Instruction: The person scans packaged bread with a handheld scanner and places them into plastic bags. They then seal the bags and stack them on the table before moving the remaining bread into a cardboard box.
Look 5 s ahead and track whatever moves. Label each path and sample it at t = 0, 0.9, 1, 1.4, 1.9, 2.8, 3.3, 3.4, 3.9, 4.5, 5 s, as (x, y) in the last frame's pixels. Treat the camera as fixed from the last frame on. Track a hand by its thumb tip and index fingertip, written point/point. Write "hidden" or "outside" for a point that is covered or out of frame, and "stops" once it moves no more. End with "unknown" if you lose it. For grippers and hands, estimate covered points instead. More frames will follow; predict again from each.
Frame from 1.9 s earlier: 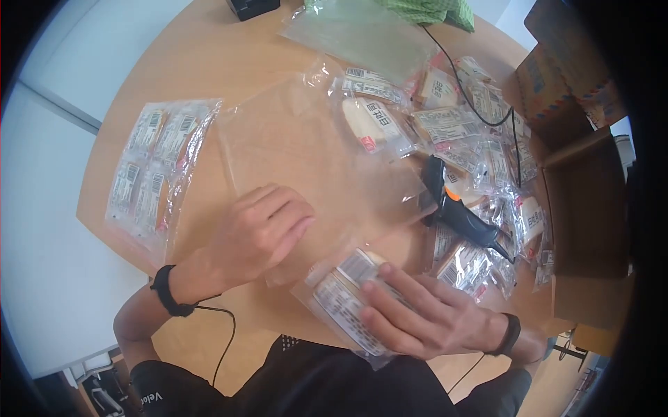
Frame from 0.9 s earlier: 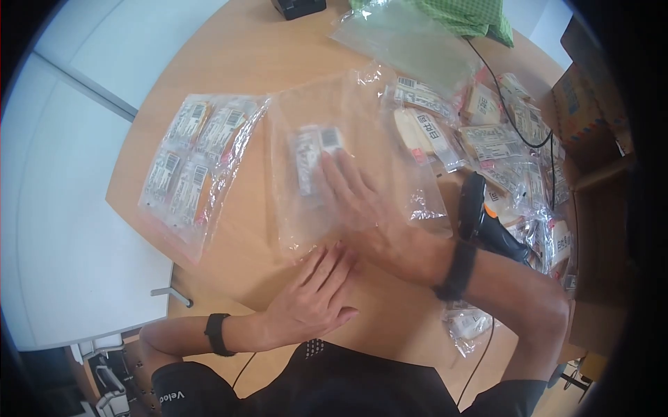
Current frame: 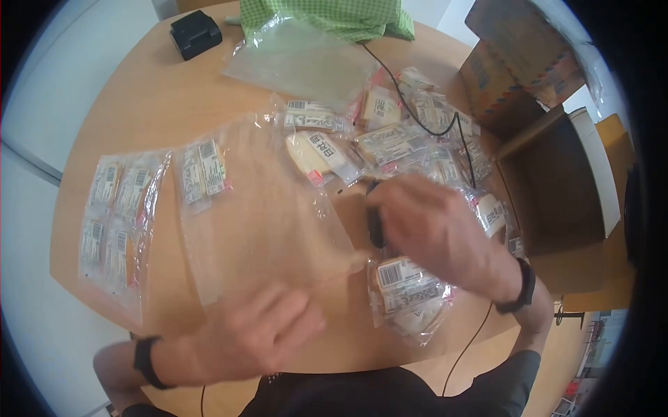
black handheld barcode scanner: (378, 219) (396, 215) (396, 216) (408, 214) (426, 237) (441, 202) (398, 243) stops
packaged bread slice: (313, 117) (346, 116) (345, 121) (374, 99) (372, 180) (380, 151) (336, 196) (346, 203) (284, 351) (269, 189) (288, 212)
left hand: (305, 317)/(308, 296) (330, 132)/(344, 101) (336, 138)/(347, 111) (361, 101)/(368, 90) (362, 177)/(348, 157) (370, 152)/(364, 139) (321, 200)/(320, 185) (345, 232)/(345, 205) (234, 275)/(235, 267) (278, 347)/(266, 306) (272, 348)/(264, 308)
right hand: (385, 246)/(377, 218) (389, 251)/(390, 178) (392, 252)/(390, 178) (407, 249)/(410, 173) (426, 269)/(439, 185) (436, 236)/(456, 159) (386, 270)/(390, 186) (370, 248)/(359, 177) (323, 349)/(288, 345) (286, 283)/(280, 254) (286, 271)/(273, 234)

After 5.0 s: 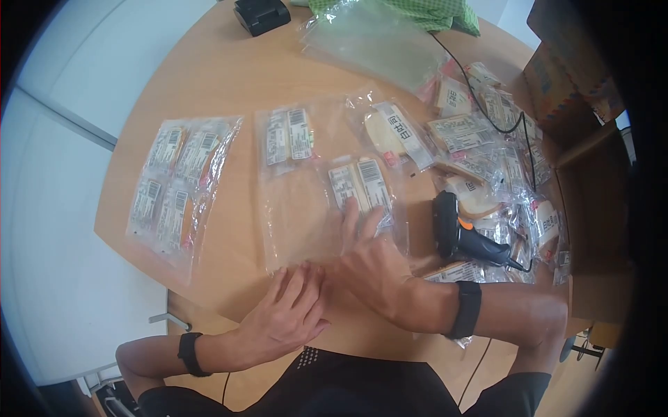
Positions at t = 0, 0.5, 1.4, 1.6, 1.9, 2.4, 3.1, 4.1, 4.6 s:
black handheld barcode scanner: (466, 236) (466, 236) (466, 236) (466, 236) (466, 236) (466, 236) (462, 231) (489, 196) (480, 220)
clear plastic bag with red strip: (329, 182) (327, 183) (328, 188) (332, 183) (339, 182) (350, 181) stops
packaged bread slice: (360, 189) (350, 177) (357, 157) (349, 125) (347, 118) stops
packaged bread slice: (457, 132) (457, 132) (457, 132) (457, 132) (457, 132) (456, 121) (398, 155) (410, 157) (418, 174)
left hand: (321, 325)/(323, 282) (317, 323)/(319, 281) (301, 201)/(308, 152) (292, 209)/(302, 164) (340, 169)/(346, 125) (373, 244)/(383, 190) (393, 157)/(390, 139) (395, 144)/(395, 135) (396, 194)/(382, 138)
right hand: (350, 248)/(342, 209) (344, 217)/(333, 183) (359, 216)/(356, 183) (334, 243)/(330, 217) (423, 273)/(423, 258) (494, 148)/(491, 132) (466, 255)/(477, 191) (493, 238)/(503, 159) (466, 256)/(471, 179)

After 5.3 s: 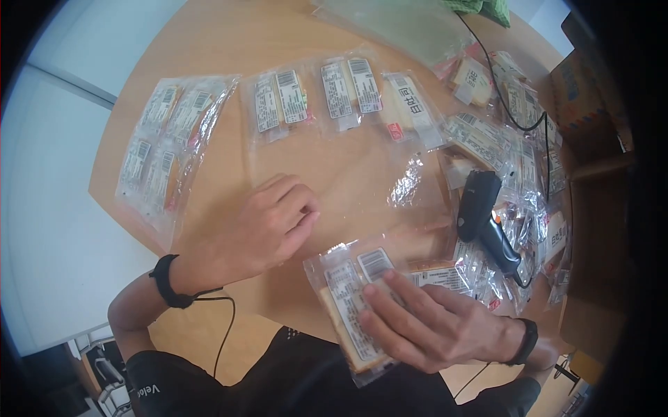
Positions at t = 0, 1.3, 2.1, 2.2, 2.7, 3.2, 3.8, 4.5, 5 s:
black handheld barcode scanner: (486, 221) (486, 221) (522, 188) (544, 197) (517, 230) (552, 211) (525, 212) (489, 235) (489, 235)
packaged bread slice: (358, 308) (297, 173) (287, 178) stops
packaged bread slice: (438, 279) (402, 287) (430, 201) (421, 158) (429, 139) (480, 109) (440, 102) (448, 267) (419, 254)
left hand: (312, 219)/(311, 210) (302, 247)/(328, 203) (429, 185)/(419, 197) (416, 146)/(419, 155) (439, 130)/(440, 101) (480, 146)/(469, 97) (436, 136)/(423, 92) (382, 309)/(405, 284) (347, 226)/(355, 200)
right hand: (391, 331)/(373, 304) (436, 290)/(428, 256) (504, 229)/(545, 152) (523, 227)/(572, 153) (499, 271)/(550, 189) (527, 251)/(583, 174) (511, 246)/(553, 176) (459, 272)/(470, 234) (436, 296)/(413, 277)

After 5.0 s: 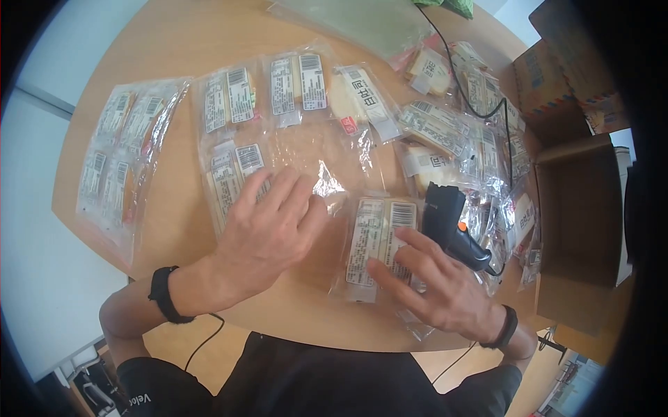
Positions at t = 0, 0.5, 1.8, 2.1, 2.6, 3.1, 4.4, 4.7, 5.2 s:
clear plastic bag with red strip: (287, 146) (289, 144) (281, 153) (280, 160) (275, 170) (272, 167) (252, 158) (239, 169) (163, 152)
packaged bread slice: (229, 99) (229, 99) (229, 99) (229, 99) (229, 99) (225, 113) (224, 106) (229, 107) (173, 61)
packaged bread slice: (297, 83) (297, 83) (297, 83) (297, 83) (297, 83) (299, 101) (294, 107) (300, 121) (243, 98)
packaged bread slice: (237, 177) (237, 177) (237, 177) (237, 177) (237, 177) (226, 208) (204, 191) (193, 194) (117, 169)
packaged bread slice: (380, 248) (337, 232) (321, 166) (321, 174) (313, 188) (314, 188) (290, 192) (277, 211) (203, 200)
left hand: (302, 225)/(309, 198) (293, 219)/(303, 206) (257, 274)/(269, 222) (245, 279)/(264, 241) (237, 284)/(238, 255) (223, 275)/(213, 249) (188, 224)/(207, 228) (181, 228)/(199, 233) (105, 208)/(120, 214)
right hand: (402, 289)/(375, 272) (375, 262)/(349, 243) (388, 224)/(361, 193) (381, 246)/(368, 218) (373, 241)/(373, 233) (362, 241)/(370, 229) (331, 235)/(332, 227) (340, 163)/(346, 147) (259, 48)/(271, 50)

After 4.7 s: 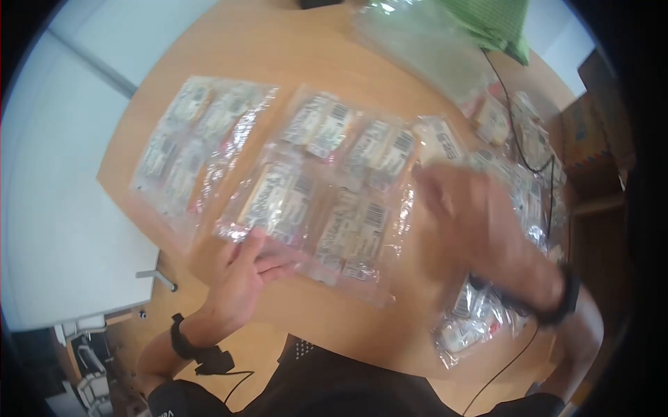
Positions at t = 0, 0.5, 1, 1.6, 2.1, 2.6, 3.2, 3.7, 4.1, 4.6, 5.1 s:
black handheld barcode scanner: (498, 266) (498, 266) (498, 266) (498, 266) (498, 266) (498, 266) (498, 266) (498, 266) (498, 266) (498, 266) (509, 252)
clear plastic bag with red strip: (324, 186) (255, 154) (196, 151) (188, 152) (196, 138) stops
packaged bread slice: (318, 125) (268, 68) (186, 99) stops
packaged bread slice: (382, 152) (330, 120) (224, 117) (224, 110) stops
packaged bread slice: (277, 200) (203, 158) (149, 158) (154, 157) stops
packaged bread slice: (352, 231) (290, 207) (185, 179) (187, 173) stops
packaged bread slice: (440, 141) (440, 141) (440, 141) (440, 141) (440, 141) (440, 141) (443, 158) (579, 173) (516, 230) (507, 205) (482, 178)
clear plastic bag with red strip: hidden hidden hidden hidden (447, 45) (447, 51) (421, 88) (402, 171) (429, 204) stops
left hand: (257, 230)/(272, 238) (180, 193)/(194, 202) (136, 179)/(142, 185) (216, 160)/(216, 112) (321, 127)/(331, 89) (450, 71)/(443, 65) (337, 132)/(341, 127) (339, 269)/(348, 247) (505, 234)/(499, 201) (491, 199)/(486, 199) (491, 160)/(484, 145)
right hand: (423, 199)/(428, 185) (357, 77)/(364, 80) (248, 81)/(249, 77) (286, 86)/(290, 75) (529, 253)/(539, 223) (489, 303)/(516, 254) (454, 153)/(466, 138) (564, 189)/(569, 194) (497, 285)/(503, 285) (488, 302)/(504, 285) (496, 289)/(532, 227)

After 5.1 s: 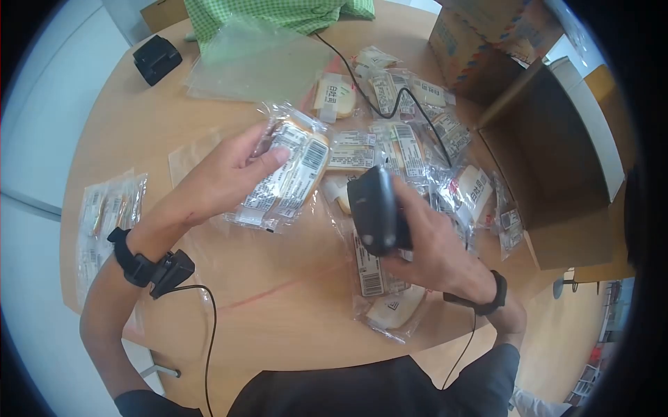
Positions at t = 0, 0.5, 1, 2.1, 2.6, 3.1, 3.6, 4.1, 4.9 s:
packaged bread slice: (286, 172) (297, 181) (276, 188) (266, 337) (237, 272) (214, 244) (180, 179) (188, 175) (188, 175)
packaged bread slice: (351, 150) (351, 150) (351, 150) (351, 150) (351, 150) (351, 150) (351, 150) (351, 150) (334, 157)
clear plastic bag with red strip: (256, 219) (256, 219) (256, 219) (244, 213) (239, 216) (235, 214) (225, 210) (242, 207) (242, 207)
left hand: (287, 150)/(293, 135) (297, 164)/(304, 150) (279, 168)/(285, 153) (259, 264)/(249, 255) (237, 262)/(230, 255) (296, 351)/(287, 319) (302, 350)/(297, 303) (293, 356)/(299, 322) (303, 157)/(315, 139)
right hand: (388, 254)/(387, 177) (381, 260)/(375, 212) (389, 256)/(380, 188) (333, 349)/(311, 340) (284, 301)/(260, 280) (285, 304)/(261, 273) (248, 261)/(229, 244) (281, 281)/(264, 265) (357, 172)/(363, 140)

